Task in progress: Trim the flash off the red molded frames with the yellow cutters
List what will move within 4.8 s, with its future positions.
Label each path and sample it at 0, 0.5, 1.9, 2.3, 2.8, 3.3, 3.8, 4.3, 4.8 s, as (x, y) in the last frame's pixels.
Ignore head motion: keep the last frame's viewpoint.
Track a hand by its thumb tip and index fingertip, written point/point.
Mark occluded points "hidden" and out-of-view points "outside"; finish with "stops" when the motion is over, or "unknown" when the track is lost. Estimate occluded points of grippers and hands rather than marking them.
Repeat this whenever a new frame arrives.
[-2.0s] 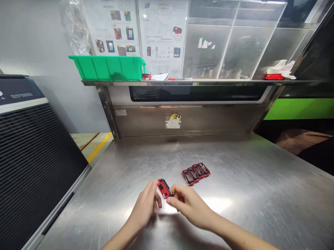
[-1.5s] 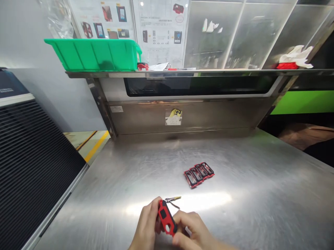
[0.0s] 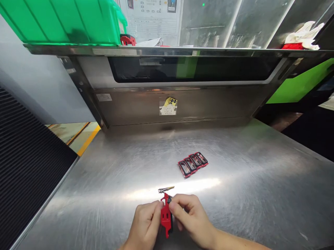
red and black molded frame: (166, 215) (167, 214) (161, 200) (166, 197) (161, 203) (163, 200) (163, 205) (162, 209) (160, 217)
left hand: (165, 204)/(165, 229) (165, 201)/(162, 232) (161, 191)/(156, 218) (163, 205)/(166, 208) (155, 190)/(163, 203) (156, 190)/(162, 207) (158, 191)/(167, 200) (163, 199)/(168, 204) (158, 197)/(155, 217)
right hand: (169, 202)/(171, 220) (168, 201)/(174, 219) (160, 214)/(161, 218) (169, 199)/(167, 207) (166, 192)/(161, 201) (165, 195)/(164, 209) (167, 195)/(169, 212) (167, 204)/(170, 219) (166, 210)/(169, 224)

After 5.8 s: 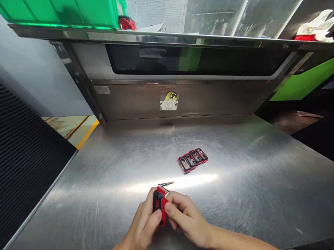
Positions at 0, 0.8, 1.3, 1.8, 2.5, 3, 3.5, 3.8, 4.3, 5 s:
red and black molded frame: (160, 206) (160, 206) (161, 205) (161, 210) (165, 210) (161, 199) (153, 207) (150, 203) (149, 199) (154, 203)
yellow-handled cutters: (165, 185) (165, 185) (165, 185) (165, 185) (165, 185) (165, 185) (165, 185) (165, 185) (170, 188) (159, 211)
left hand: (163, 206)/(171, 200) (158, 192)/(162, 206) (160, 193)/(165, 205) (156, 199)/(159, 212) (155, 196)/(159, 210) (157, 192)/(164, 204) (149, 186)/(156, 212) (148, 183)/(158, 210) (149, 180)/(156, 206) (154, 185)/(159, 209)
right hand: (167, 204)/(170, 217) (166, 199)/(166, 215) (157, 223)/(161, 216) (160, 218)/(161, 220) (167, 213)/(164, 219) (161, 209)/(166, 211) (164, 206)/(167, 216) (171, 194)/(167, 182) (174, 194)/(168, 186) (164, 224)/(161, 213)

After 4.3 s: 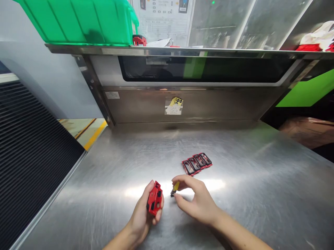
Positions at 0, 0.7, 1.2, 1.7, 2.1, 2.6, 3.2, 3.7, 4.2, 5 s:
red and black molded frame: (154, 199) (159, 202) (159, 202) (160, 202) (160, 203) (159, 205) (162, 217) (161, 213) (160, 213) (162, 216)
yellow-handled cutters: (175, 189) (165, 209) (165, 209) (164, 209) (165, 211) (180, 185) hidden hidden hidden (176, 189)
left hand: (155, 180)/(161, 206) (160, 185)/(164, 210) (161, 184)/(164, 209) (162, 184)/(161, 210) (162, 184)/(162, 209) (160, 185)/(166, 215) (166, 195)/(169, 229) stops
right hand: (178, 196)/(173, 187) (169, 221)/(167, 211) (169, 221)/(168, 213) (168, 220)/(166, 217) (168, 217)/(165, 212) (182, 183)/(189, 180) (168, 192)/(165, 204) (169, 191)/(167, 210) (169, 192)/(165, 210) (169, 194)/(161, 209)

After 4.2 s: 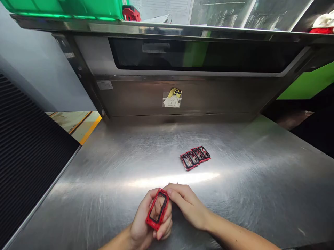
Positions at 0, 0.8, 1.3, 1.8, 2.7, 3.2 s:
left hand: (162, 190)/(164, 221) (161, 190)/(165, 222) (157, 186)/(164, 208) (159, 197)/(162, 208) (159, 190)/(163, 216) (161, 193)/(163, 213)
right hand: (166, 188)/(162, 205) (167, 190)/(157, 204) (168, 197)/(167, 203) (163, 213)/(161, 221) (164, 206)/(165, 225) (162, 210)/(164, 220)

